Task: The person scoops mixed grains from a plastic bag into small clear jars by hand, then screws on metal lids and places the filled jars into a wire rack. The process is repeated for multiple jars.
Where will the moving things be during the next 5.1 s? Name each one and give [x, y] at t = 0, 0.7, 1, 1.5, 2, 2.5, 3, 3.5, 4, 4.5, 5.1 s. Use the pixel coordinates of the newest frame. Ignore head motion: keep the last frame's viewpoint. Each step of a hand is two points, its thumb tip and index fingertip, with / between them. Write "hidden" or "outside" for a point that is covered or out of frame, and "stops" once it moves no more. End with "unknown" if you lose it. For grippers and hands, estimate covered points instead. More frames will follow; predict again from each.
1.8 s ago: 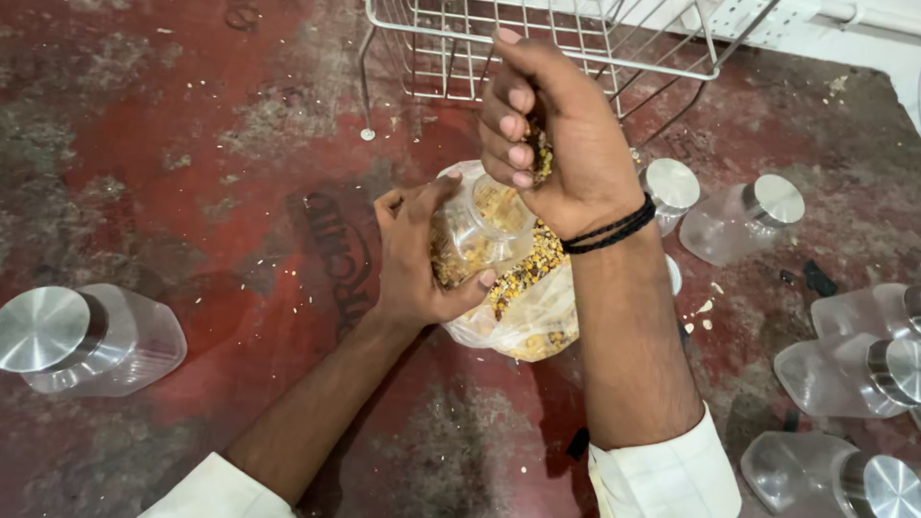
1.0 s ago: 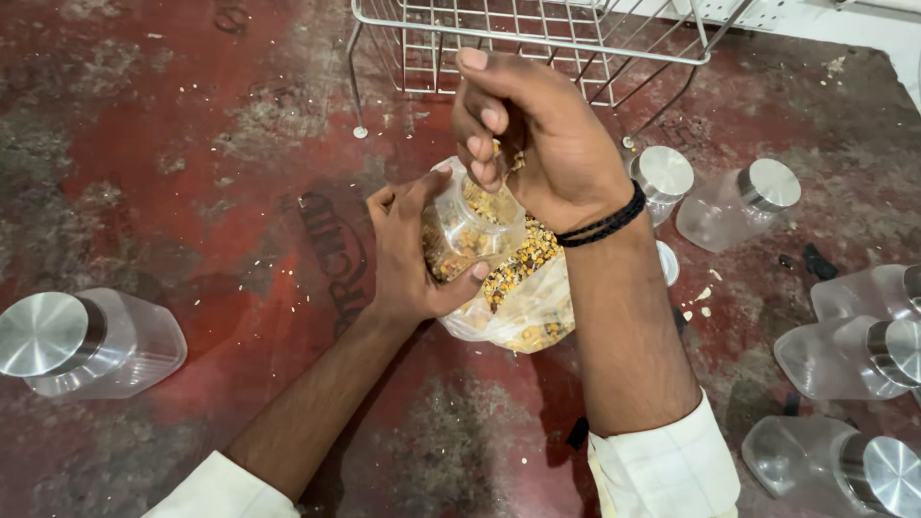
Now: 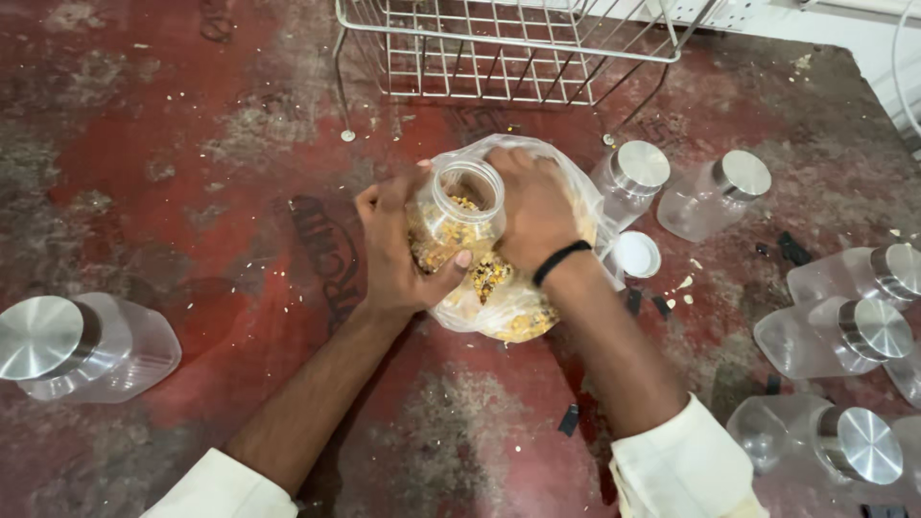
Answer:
small clear open jar of mixed grains: [456, 214] [450, 211] [451, 213] [438, 206] [444, 203] [455, 217] [454, 216] [455, 213] [447, 212] [423, 201] [421, 208]
left hand: [470, 257]/[421, 169] [467, 249]/[413, 165] [468, 250]/[413, 165] [448, 236]/[395, 161] [456, 239]/[404, 161] [472, 258]/[419, 172] [474, 259]/[421, 173] [473, 256]/[418, 169] [460, 251]/[409, 171] [433, 227]/[375, 158] [433, 234]/[374, 164]
right hand: [485, 214]/[477, 183] [482, 223]/[485, 210] [482, 223]/[484, 212] [481, 196]/[489, 194] [509, 119]/[527, 157] [531, 12]/[556, 79] [523, 12]/[520, 82] [532, 7]/[509, 89] [572, 5]/[571, 104] [475, 178]/[478, 172] [497, 189]/[482, 176]

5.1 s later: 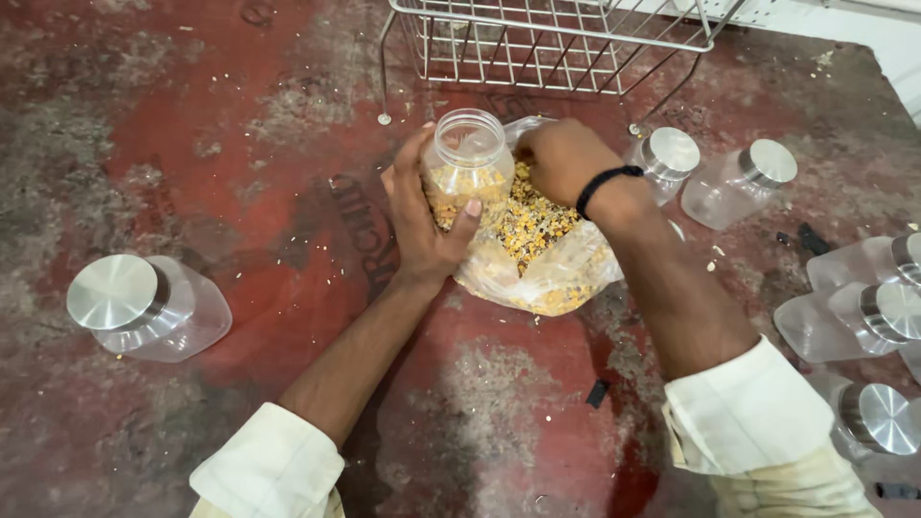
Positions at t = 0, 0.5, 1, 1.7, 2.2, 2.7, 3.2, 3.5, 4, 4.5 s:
small clear open jar of mixed grains: [468, 173] [467, 171] [474, 172] [481, 172] [495, 180] [495, 180] [506, 189] stops
left hand: [478, 198]/[425, 130] [479, 197]/[426, 128] [483, 201]/[432, 128] [498, 207]/[446, 128] [510, 219]/[465, 139] [509, 220]/[465, 137] [516, 235]/[479, 148] stops
right hand: [531, 163]/[517, 151] [481, 173]/[478, 147] [498, 160]/[500, 168] [528, 91]/[547, 128] [570, 64]/[584, 110] [558, 72]/[569, 115] [622, 13]/[622, 78] [606, 20]/[609, 78] [593, 28]/[588, 77] [583, 28]/[575, 79]

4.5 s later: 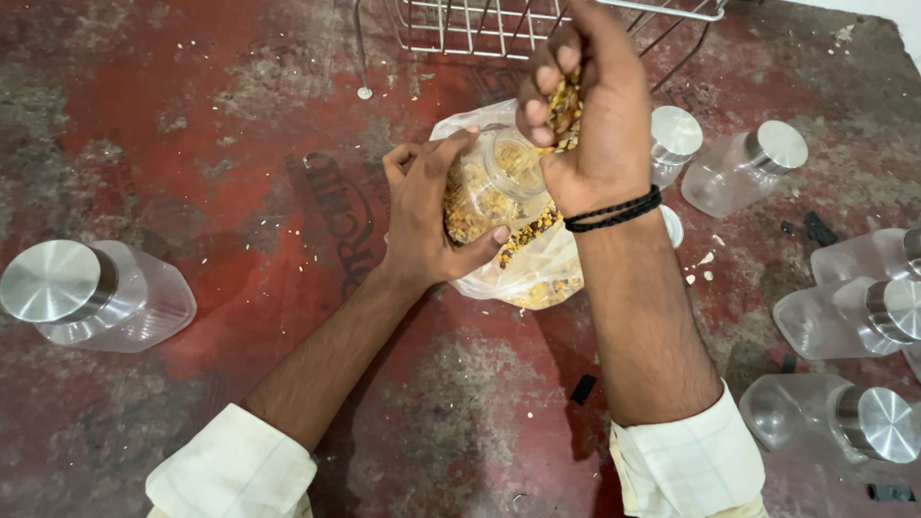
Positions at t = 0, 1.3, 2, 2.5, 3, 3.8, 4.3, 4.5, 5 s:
small clear open jar of mixed grains: [497, 184] [488, 181] [462, 157] [458, 156] [450, 149] [455, 154] [483, 169] [489, 178] [489, 173]
left hand: [507, 233]/[470, 136] [498, 226]/[460, 133] [480, 189]/[421, 111] [473, 189]/[416, 111] [464, 179]/[396, 103] [464, 184]/[404, 107] [497, 212]/[449, 125] [504, 223]/[457, 131] [505, 220]/[457, 127]
right hand: [587, 1]/[575, 62] outside/[634, 70] [532, 232]/[522, 168] [529, 167]/[516, 142] [494, 180]/[491, 163] [539, 72]/[550, 112] outside/[630, 28] outside/[596, 29] outside/[579, 24]

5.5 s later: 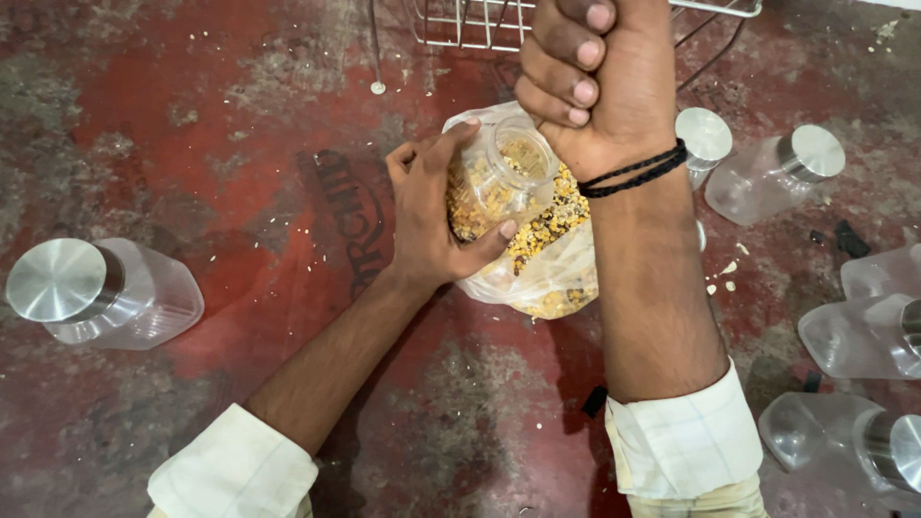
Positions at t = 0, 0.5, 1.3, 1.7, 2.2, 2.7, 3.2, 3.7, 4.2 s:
right hand: outside/[607, 39] outside/[593, 45] outside/[583, 48] outside/[584, 53] outside/[577, 54] outside/[578, 55] outside/[580, 55] outside/[583, 57] outside/[575, 59]

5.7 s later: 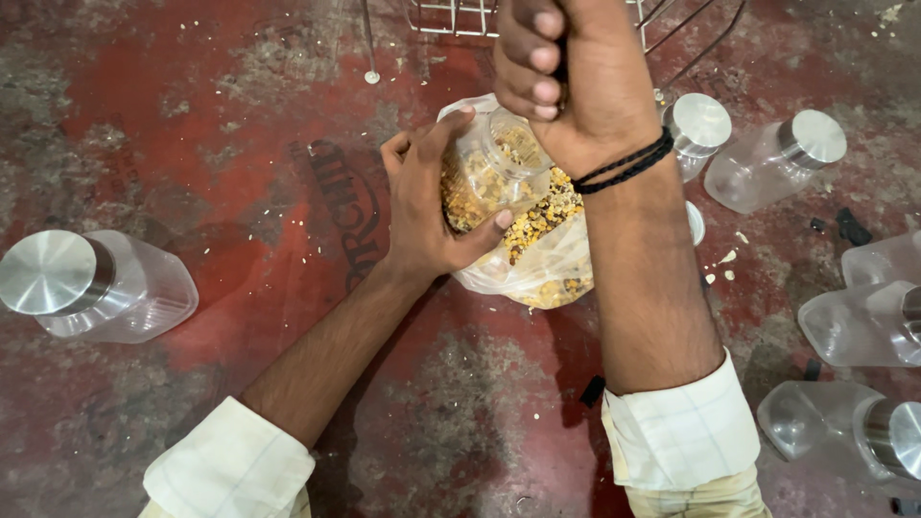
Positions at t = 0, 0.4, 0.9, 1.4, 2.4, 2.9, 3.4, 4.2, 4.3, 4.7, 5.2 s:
small clear open jar of mixed grains: [495, 168] [495, 169] [493, 168] [466, 146] [463, 147] [459, 146] [460, 149] [483, 166] stops
left hand: [511, 217]/[463, 117] [511, 218]/[463, 117] [507, 218]/[461, 117] [477, 183]/[421, 103] [478, 182]/[417, 96] [470, 182]/[413, 97] [473, 182]/[420, 96] [500, 215]/[449, 116] stops
right hand: outside/[557, 43] outside/[550, 52] outside/[607, 56] [547, 146]/[533, 123] [501, 170]/[496, 142] [521, 79]/[537, 126] [552, 40]/[584, 91] outside/[583, 16] outside/[581, 16] outside/[568, 15] outside/[563, 19]

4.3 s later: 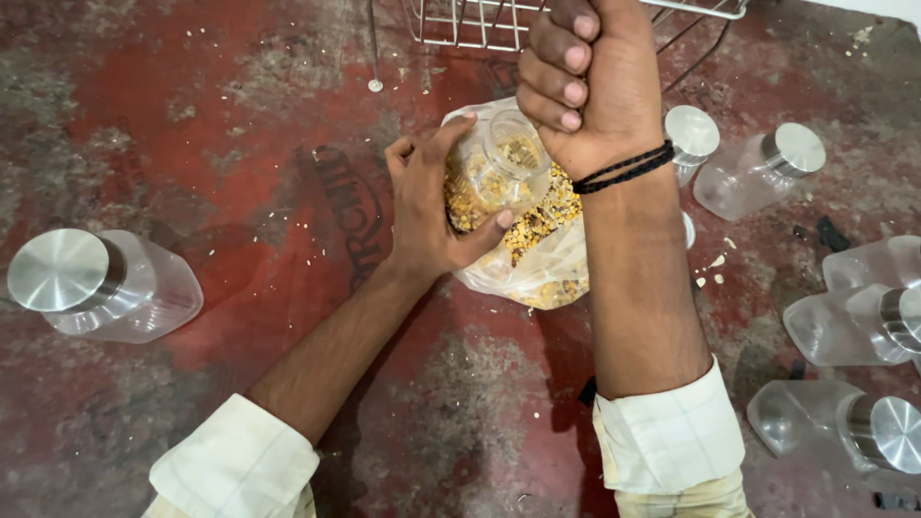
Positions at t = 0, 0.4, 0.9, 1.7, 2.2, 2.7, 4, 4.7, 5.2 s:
right hand: outside/[593, 29] outside/[580, 28] outside/[576, 32] outside/[562, 35] outside/[561, 38] outside/[548, 52] outside/[539, 46] outside/[544, 53] outside/[599, 60]

